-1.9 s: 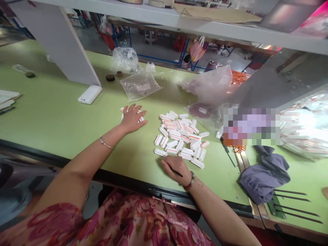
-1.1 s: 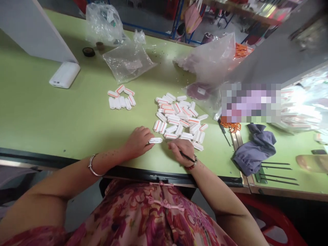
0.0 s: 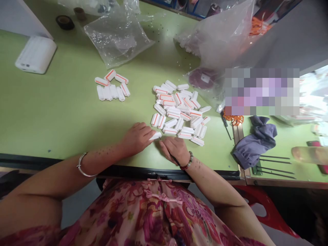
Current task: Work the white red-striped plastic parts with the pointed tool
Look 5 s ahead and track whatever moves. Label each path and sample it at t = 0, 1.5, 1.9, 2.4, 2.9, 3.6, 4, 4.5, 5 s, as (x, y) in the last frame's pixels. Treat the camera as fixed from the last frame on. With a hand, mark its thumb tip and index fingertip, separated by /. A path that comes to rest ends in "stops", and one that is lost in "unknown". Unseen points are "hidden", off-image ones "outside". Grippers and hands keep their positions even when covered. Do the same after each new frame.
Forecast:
black pointed tool: (173, 158) (172, 161) (171, 161) (177, 158) (176, 158) (176, 157) (183, 157) (178, 157) (180, 156)
white red-striped plastic part: (155, 136) (156, 138) (158, 139) (155, 138) (156, 138) (156, 138) (155, 138) (155, 140) (127, 109)
left hand: (154, 139)/(154, 135) (155, 141)/(154, 136) (156, 142)/(155, 137) (155, 141)/(154, 136) (155, 141)/(153, 137) (155, 141)/(153, 137) (155, 141)/(153, 138) (155, 143)/(154, 138) (130, 112)/(126, 111)
right hand: (161, 144)/(163, 149) (158, 149)/(154, 150) (156, 149)/(154, 150) (165, 146)/(162, 147) (163, 145)/(163, 149) (163, 144)/(163, 149) (169, 144)/(165, 147) (164, 145)/(164, 150) (167, 146)/(167, 150)

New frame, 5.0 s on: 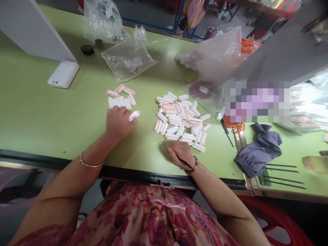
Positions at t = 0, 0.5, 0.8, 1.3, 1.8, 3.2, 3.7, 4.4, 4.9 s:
black pointed tool: (181, 160) (183, 160) (182, 159) (181, 160) (178, 159) (173, 161) (178, 160) (176, 160) (174, 162)
white red-striped plastic part: (134, 116) (125, 112) stops
white red-striped plastic part: (157, 126) (154, 129) (155, 139) (155, 141) (157, 143) (156, 142) (151, 144) (155, 143) (155, 143)
left hand: (137, 119)/(133, 118) (151, 133)/(153, 130) (153, 139)/(154, 139) (155, 143)/(154, 141) (157, 145)/(157, 142) (157, 144)/(158, 142) (147, 146)/(157, 139) (154, 145)/(152, 142) (154, 145)/(152, 143)
right hand: (169, 149)/(169, 154) (170, 149)/(171, 155) (168, 148)/(170, 154) (167, 149)/(166, 152) (165, 148)/(166, 153) (162, 151)/(160, 153) (166, 149)/(163, 150) (165, 152)/(159, 152) (163, 151)/(159, 152)

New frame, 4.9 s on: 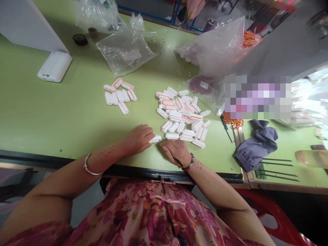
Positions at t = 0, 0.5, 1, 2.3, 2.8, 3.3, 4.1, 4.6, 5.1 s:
black pointed tool: (175, 159) (188, 133) (190, 134) (174, 156) (172, 152) (172, 151) (171, 152) (171, 151) (176, 147)
white red-striped plastic part: (155, 139) (154, 138) (155, 138) (154, 137) (155, 137) (154, 137) (131, 111) stops
white red-striped plastic part: (162, 113) (162, 113) (162, 113) (162, 113) (162, 113) (162, 113) (162, 113) (149, 130) (154, 136)
left hand: (154, 142)/(152, 140) (154, 140)/(151, 139) (153, 140)/(151, 139) (154, 139)/(152, 138) (154, 139)/(152, 139) (153, 139)/(151, 138) (153, 119)/(157, 110) (150, 133)/(153, 125) (158, 140)/(154, 133)
right hand: (164, 148)/(160, 149) (191, 126)/(177, 119) (178, 136)/(177, 123) (163, 148)/(157, 145) (162, 146)/(157, 142) (161, 146)/(160, 147) (162, 147)/(161, 148) (162, 147)/(161, 147) (166, 140)/(166, 144)

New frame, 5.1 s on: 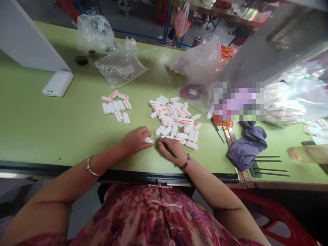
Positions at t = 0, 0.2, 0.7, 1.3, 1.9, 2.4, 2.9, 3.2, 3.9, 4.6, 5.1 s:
black pointed tool: (169, 149) (171, 145) (168, 151) (167, 151) (169, 152) (169, 152) (164, 153) (164, 155) (165, 154) (168, 153) (168, 153)
right hand: (159, 143)/(159, 147) (162, 139)/(162, 142) (158, 145)/(158, 149) (158, 145)/(160, 150) (159, 144)/(160, 149) (159, 144)/(160, 149) (154, 148)/(154, 149) (153, 148)/(154, 151) (153, 148)/(154, 151) (159, 145)/(163, 152) (159, 144)/(162, 151)

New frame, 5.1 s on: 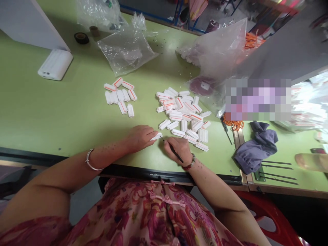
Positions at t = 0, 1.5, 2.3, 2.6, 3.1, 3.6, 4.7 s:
black pointed tool: (174, 152) (174, 151) (173, 151) (172, 150) (174, 144) (178, 148) (174, 149)
white red-striped plastic part: (156, 137) (156, 137) (133, 114) stops
white red-striped plastic part: (161, 109) (161, 109) (163, 107) (160, 118) (153, 131) (154, 134) (151, 139)
left hand: (156, 140)/(156, 134) (156, 140)/(156, 136) (164, 111)/(162, 107) (160, 121)/(160, 117) (152, 133)/(154, 130) (154, 137)/(154, 132) (150, 146)/(157, 133)
right hand: (165, 141)/(168, 149) (163, 143)/(163, 147) (164, 146)/(163, 148) (163, 145)/(162, 146) (167, 137)/(165, 139) (169, 140)/(166, 140) (165, 143)/(163, 145)

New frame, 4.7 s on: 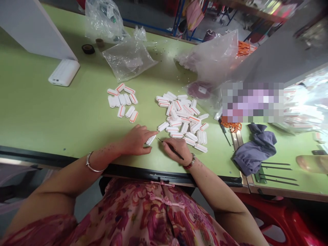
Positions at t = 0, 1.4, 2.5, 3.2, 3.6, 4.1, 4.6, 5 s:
left hand: (150, 147)/(157, 134) (154, 142)/(154, 138) (156, 141)/(154, 139) stops

